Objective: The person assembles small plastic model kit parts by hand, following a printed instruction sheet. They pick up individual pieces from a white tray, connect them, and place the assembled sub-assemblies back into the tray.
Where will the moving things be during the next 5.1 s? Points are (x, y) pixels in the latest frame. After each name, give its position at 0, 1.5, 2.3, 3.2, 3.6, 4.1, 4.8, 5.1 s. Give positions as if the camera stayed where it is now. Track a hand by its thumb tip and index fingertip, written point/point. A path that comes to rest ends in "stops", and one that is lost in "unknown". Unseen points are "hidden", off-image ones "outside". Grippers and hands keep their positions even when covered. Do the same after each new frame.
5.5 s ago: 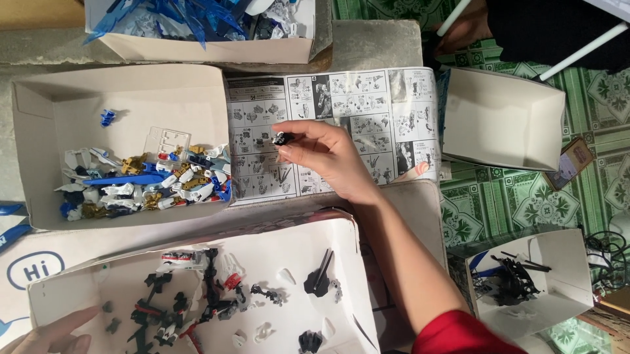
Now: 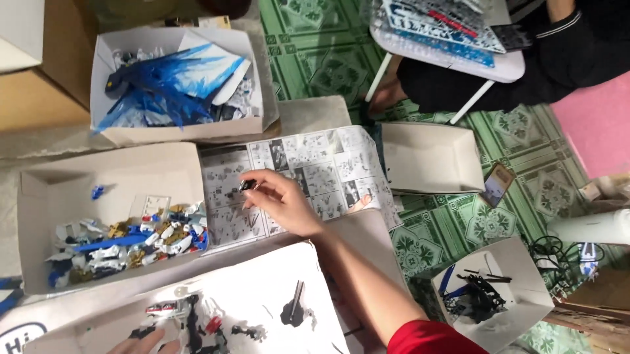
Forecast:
small black and white model sub-assembly: (247, 185) (250, 178) (252, 177) (263, 167) (258, 174) (256, 175) (253, 175) (255, 170)
right hand: (248, 198)/(239, 179) (249, 189)/(246, 174) (251, 188)/(259, 161) (258, 179)/(261, 162) (254, 186)/(253, 170) (252, 188)/(251, 170) (255, 181)/(252, 171) (256, 178)/(258, 155)

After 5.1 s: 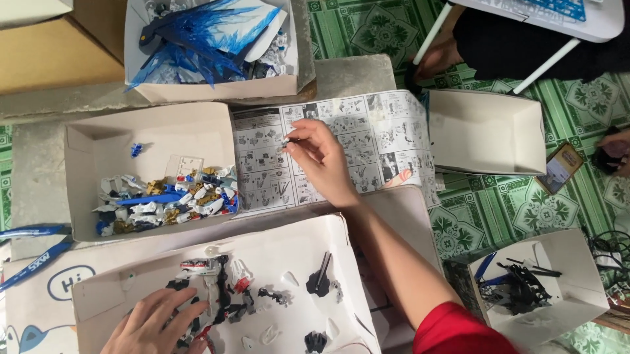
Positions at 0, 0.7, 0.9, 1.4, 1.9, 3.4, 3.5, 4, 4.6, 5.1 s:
small black and white model sub-assembly: (288, 142) (280, 145) (282, 147) (278, 137) (276, 141) (277, 151) (277, 152) (269, 151) stops
left hand: (205, 340)/(205, 307) (157, 318)/(164, 296) (160, 320)/(166, 284) (178, 341)/(182, 336) (173, 344)/(179, 299) outside/(271, 347) outside/(266, 346) (246, 337)/(260, 307) (254, 335)/(266, 285) (254, 329)/(262, 285)
right hand: (289, 150)/(292, 125) (281, 155)/(277, 140) (279, 156)/(275, 141) (277, 145)/(276, 131) (278, 148)/(274, 135) (275, 159)/(271, 150) (272, 159)/(269, 151) (271, 160)/(264, 147) stops

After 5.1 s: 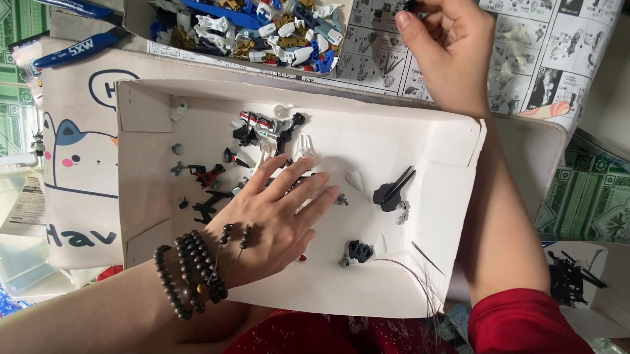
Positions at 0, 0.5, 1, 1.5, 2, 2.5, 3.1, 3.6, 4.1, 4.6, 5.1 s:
small black and white model sub-assembly: (411, 6) (405, 8) (406, 11) (404, 6) (408, 9) (410, 19) (400, 51) (401, 44) (396, 40) stops
small gray plastic joint part: (342, 200) (345, 211) (349, 226) (353, 255) (337, 232) (326, 210) (318, 193) (315, 187) (318, 189) (333, 206) (340, 231)
left hand: (306, 231)/(331, 188) (327, 198)/(340, 189) (345, 245)/(351, 220) (344, 275)/(354, 250) (335, 259)/(321, 237) (322, 234)/(306, 217) (325, 208)/(309, 194) (321, 202)/(306, 182) (332, 220)/(316, 192) (337, 233)/(345, 207) (337, 251)/(342, 231)
right hand: (400, 24)/outside (397, 24)/outside (396, 26)/outside (395, 24)/outside (399, 29)/outside (407, 40)/(421, 10) (402, 66)/(408, 40) (402, 60)/(400, 30) (396, 60)/(389, 29) stops

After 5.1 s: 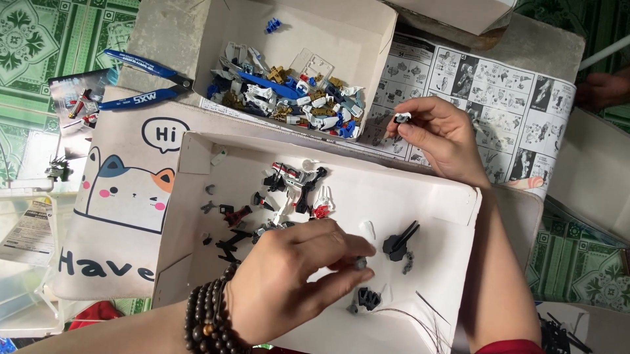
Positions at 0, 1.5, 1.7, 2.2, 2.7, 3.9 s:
small gray plastic joint part: (360, 263) (360, 271) (358, 265) (363, 280) (358, 269) (356, 273)
left hand: (363, 276)/(368, 260) (355, 271)/(390, 265) (351, 255)/(384, 277) (355, 269)/(389, 287) (349, 259)/(391, 271) (355, 295)/(371, 276)

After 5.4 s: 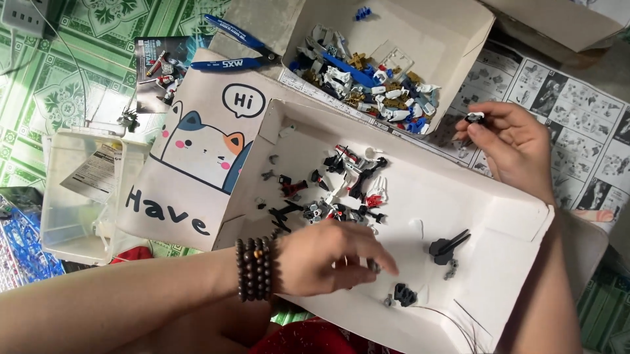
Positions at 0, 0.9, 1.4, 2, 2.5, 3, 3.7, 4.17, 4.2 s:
gray and black blocky model part: (316, 211) (316, 211) (316, 211) (316, 211) (322, 182) (316, 174) stops
left hand: (370, 273)/(393, 273) (360, 344)/(377, 330) outside (286, 255)/(276, 251) (293, 220)/(316, 183) (301, 235)/(326, 198) (306, 256)/(298, 259) (315, 243)/(327, 227) (317, 243)/(335, 224)

